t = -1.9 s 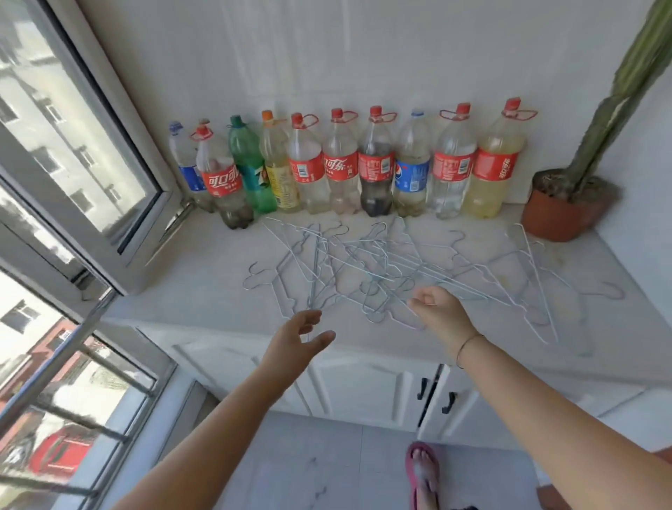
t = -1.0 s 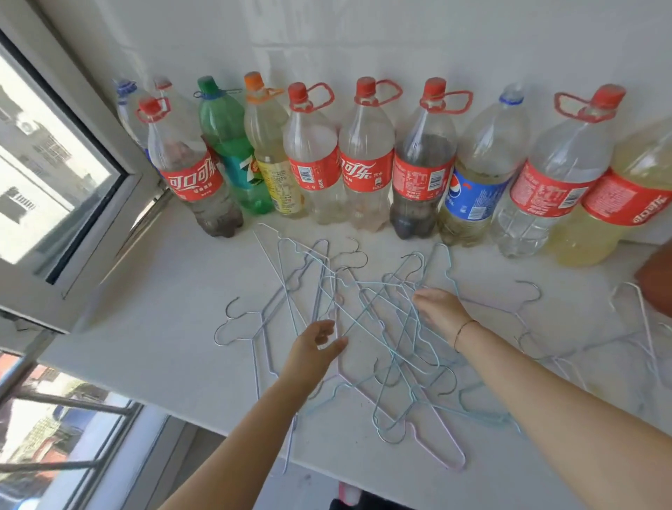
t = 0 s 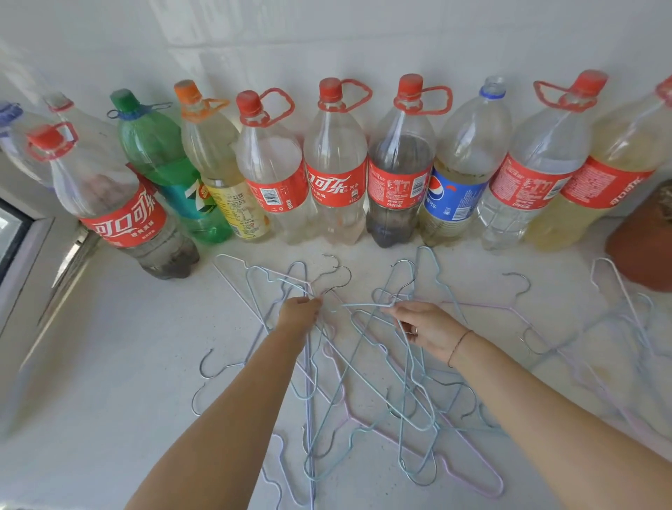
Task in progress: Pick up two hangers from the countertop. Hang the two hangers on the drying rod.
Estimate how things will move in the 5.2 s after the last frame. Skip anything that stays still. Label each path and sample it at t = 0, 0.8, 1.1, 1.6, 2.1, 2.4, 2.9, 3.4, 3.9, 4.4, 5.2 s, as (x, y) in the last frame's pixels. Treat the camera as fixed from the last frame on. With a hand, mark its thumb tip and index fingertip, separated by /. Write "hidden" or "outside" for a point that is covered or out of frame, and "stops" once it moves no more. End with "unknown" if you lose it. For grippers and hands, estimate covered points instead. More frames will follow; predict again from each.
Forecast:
pale blue wire hanger: (328, 334) (288, 351) (268, 409) outside hidden hidden hidden hidden hidden hidden hidden
pale blue wire hanger: (399, 340) (380, 355) (394, 378) outside hidden hidden hidden hidden hidden hidden hidden
left hand: (322, 298)/(319, 306) (285, 311)/(289, 312) (271, 371)/(276, 369) outside unknown
right hand: (388, 309)/(381, 312) (363, 321)/(365, 332) (363, 353)/(356, 356) outside unknown

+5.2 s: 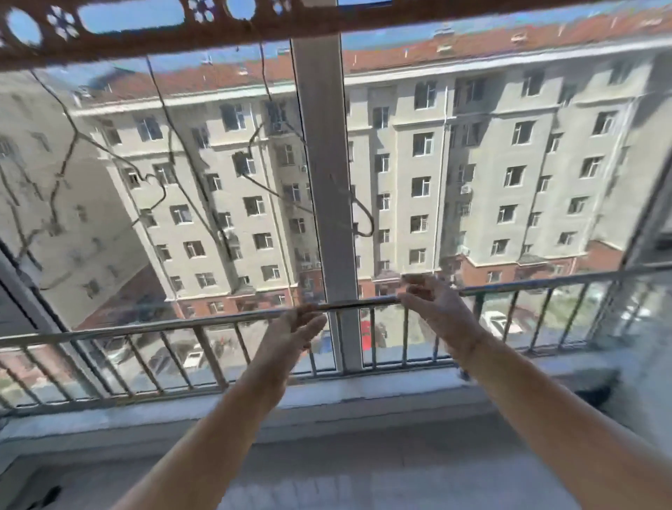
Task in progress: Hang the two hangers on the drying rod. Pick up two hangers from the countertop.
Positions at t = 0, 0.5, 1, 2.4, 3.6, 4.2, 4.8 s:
left hand: (325, 317)/(324, 305) (593, 395)/(572, 362) outside outside outside outside outside
right hand: (397, 295)/(398, 278) (661, 372)/outside outside outside outside outside outside

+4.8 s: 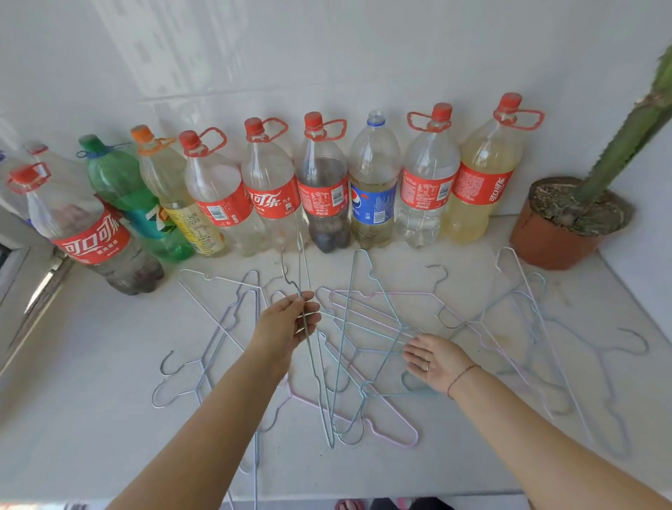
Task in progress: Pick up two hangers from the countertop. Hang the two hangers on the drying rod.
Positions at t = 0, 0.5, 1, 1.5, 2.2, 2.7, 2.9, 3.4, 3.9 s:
teal wire hanger: (313, 342) (297, 355) (287, 361) (267, 360) outside hidden hidden hidden hidden
teal wire hanger: (368, 336) (368, 336) (345, 324) (338, 318) (252, 472) hidden hidden hidden hidden
left hand: (301, 300)/(314, 296) (294, 313)/(308, 308) (278, 315)/(293, 310) (248, 312)/(258, 295) outside unknown
right hand: (416, 336)/(402, 341) (395, 345)/(387, 349) (362, 315)/(355, 316) (332, 296)/(320, 300) (155, 484)/outside unknown

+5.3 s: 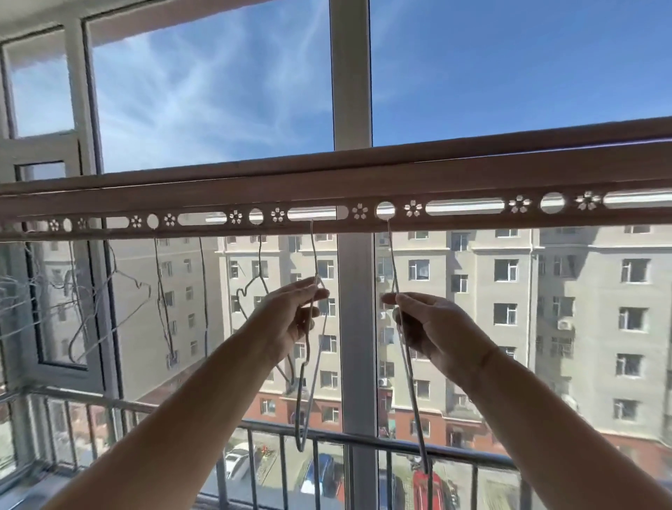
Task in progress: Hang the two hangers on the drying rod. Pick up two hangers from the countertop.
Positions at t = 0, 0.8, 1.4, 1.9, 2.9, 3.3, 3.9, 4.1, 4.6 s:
teal wire hanger: (310, 347) (316, 332) stops
left hand: (315, 291)/(323, 282) (331, 445)/(340, 443) outside outside outside outside outside outside outside
right hand: (396, 300)/(379, 300) (453, 455)/(444, 448) outside outside unknown

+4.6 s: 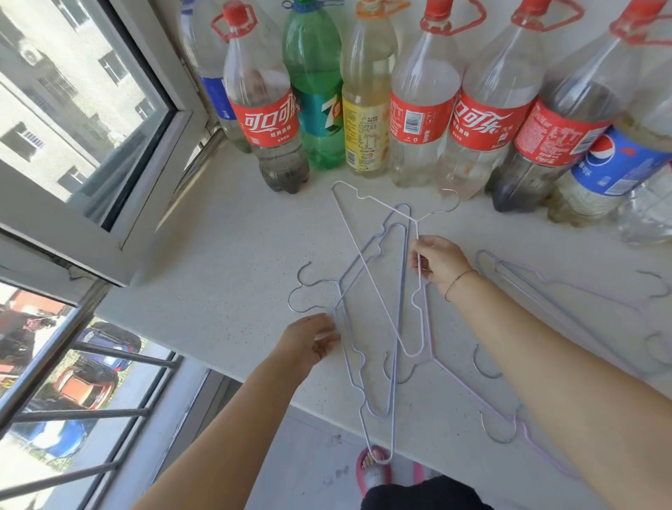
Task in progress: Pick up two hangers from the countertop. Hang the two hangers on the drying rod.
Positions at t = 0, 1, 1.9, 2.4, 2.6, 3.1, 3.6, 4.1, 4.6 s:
lavender wire hanger: (370, 328) (382, 368) outside hidden hidden hidden hidden hidden hidden
pinkish white wire hanger: (391, 252) (474, 313) hidden hidden hidden hidden hidden hidden hidden
left hand: (334, 323)/(335, 319) (401, 355)/(400, 330) unknown
right hand: (412, 242)/(412, 245) (481, 281)/(465, 282) unknown

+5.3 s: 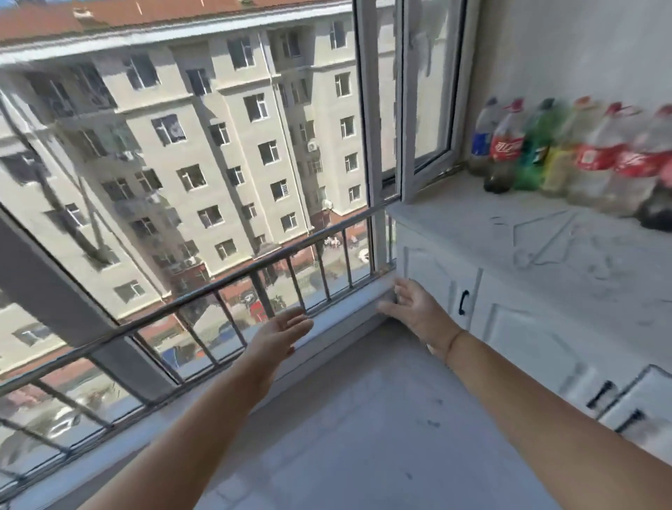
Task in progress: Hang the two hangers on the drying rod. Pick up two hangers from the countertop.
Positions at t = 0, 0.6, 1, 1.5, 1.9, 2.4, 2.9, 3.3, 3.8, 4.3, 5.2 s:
lavender wire hanger: (541, 237) (541, 237) (541, 237) (541, 237) (541, 237) (538, 234) (539, 230) (550, 227) (559, 237) (573, 257) (558, 261)
teal wire hanger: hidden hidden (655, 301) (655, 301) (655, 301) (655, 301) (655, 301) (655, 301) (656, 297) (654, 298) (669, 291)
left hand: (312, 322)/(309, 308) (514, 291)/(506, 285) (560, 275)/(549, 273) (528, 231)/(526, 233) (518, 228)/(520, 227) (524, 221)/(523, 224) (534, 217)/(540, 220) (563, 206)/(569, 209) (569, 215)/(575, 217) (579, 231)/(586, 231) (568, 228)/(564, 230)
right hand: (377, 301)/(389, 277) (609, 292)/(610, 282) (654, 289)/(650, 286) (594, 247)/(589, 249) (562, 242)/(560, 241) (552, 240)/(549, 242) (626, 256)/(617, 257) (649, 269)/(644, 267) (650, 275)/(646, 287) (638, 300)/(650, 301) (663, 255)/(661, 249)

